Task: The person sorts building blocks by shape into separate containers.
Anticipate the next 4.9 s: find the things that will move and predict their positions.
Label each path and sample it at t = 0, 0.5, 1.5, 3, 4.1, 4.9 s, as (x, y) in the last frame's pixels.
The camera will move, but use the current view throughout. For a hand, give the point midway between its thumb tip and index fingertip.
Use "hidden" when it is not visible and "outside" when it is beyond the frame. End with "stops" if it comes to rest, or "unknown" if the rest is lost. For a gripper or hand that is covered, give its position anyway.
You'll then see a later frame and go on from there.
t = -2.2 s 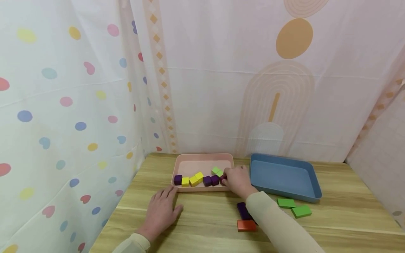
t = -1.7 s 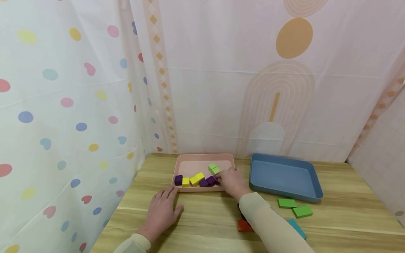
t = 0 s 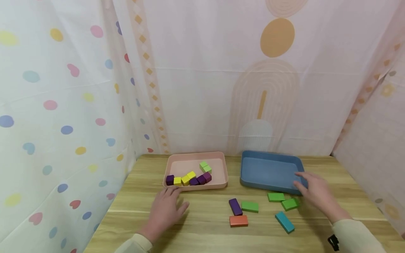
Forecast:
orange rectangular block: (239, 221) (239, 221) (239, 221) (240, 199) (251, 177) (251, 178)
left hand: (177, 194) (199, 206) (214, 213) (225, 200) (238, 178) (234, 176)
right hand: (283, 177) (293, 185) stops

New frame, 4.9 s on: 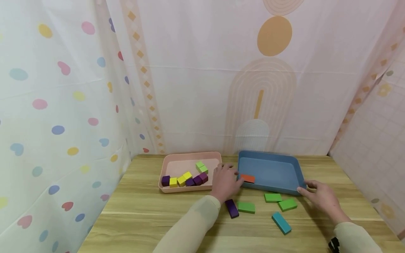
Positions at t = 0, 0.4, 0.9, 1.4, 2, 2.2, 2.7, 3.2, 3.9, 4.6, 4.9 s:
purple rectangular block: (232, 208) (232, 208) (232, 209) (233, 208) (233, 208) (233, 207) (243, 177) (252, 173) stops
left hand: (231, 176) (223, 199) (222, 210) (223, 210) (225, 208) (225, 205) (233, 178) (243, 175) (241, 176) (234, 195) (233, 207)

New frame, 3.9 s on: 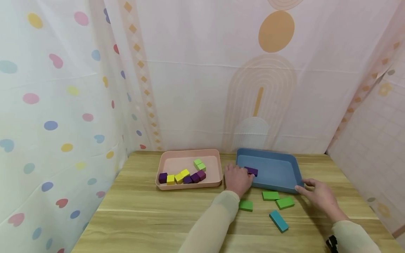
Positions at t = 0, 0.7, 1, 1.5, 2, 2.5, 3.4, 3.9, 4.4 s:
green rectangular block: (246, 205) (246, 205) (246, 205) (246, 206) (246, 206) (247, 206) (255, 185) (258, 176) (261, 180)
left hand: (239, 175) (232, 193) (230, 206) (233, 207) (233, 207) (233, 206) (240, 186) (245, 177) (249, 178)

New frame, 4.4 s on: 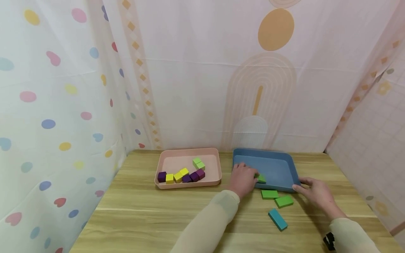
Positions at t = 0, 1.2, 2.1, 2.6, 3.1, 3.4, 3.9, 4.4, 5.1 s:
teal rectangular block: (278, 219) (280, 223) (275, 206) (248, 165) (244, 163) (241, 165) (240, 166) stops
left hand: (249, 177) (270, 222) (261, 203) (236, 166) (232, 164) (231, 166) (229, 168) (227, 172) (232, 173)

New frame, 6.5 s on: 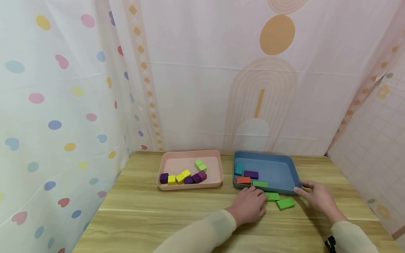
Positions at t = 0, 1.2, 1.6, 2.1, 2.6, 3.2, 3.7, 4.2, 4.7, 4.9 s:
green rectangular block: (272, 197) (273, 197) (274, 200) (269, 205) (261, 208) (261, 202) (257, 178) (256, 175) (262, 178) (262, 178)
left hand: (257, 202) (259, 199) (259, 201) (255, 206) (248, 207) (249, 201) (245, 177) (244, 174) (249, 177) (247, 177)

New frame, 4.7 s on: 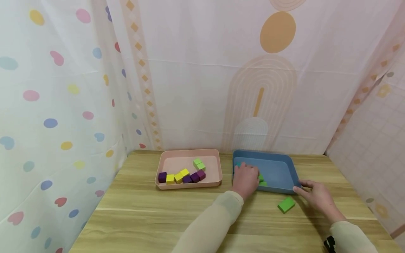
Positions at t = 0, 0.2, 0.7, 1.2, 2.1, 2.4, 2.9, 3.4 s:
left hand: (248, 177) (245, 177) (247, 180) (249, 179) (260, 208) (272, 207) (277, 206) (274, 205)

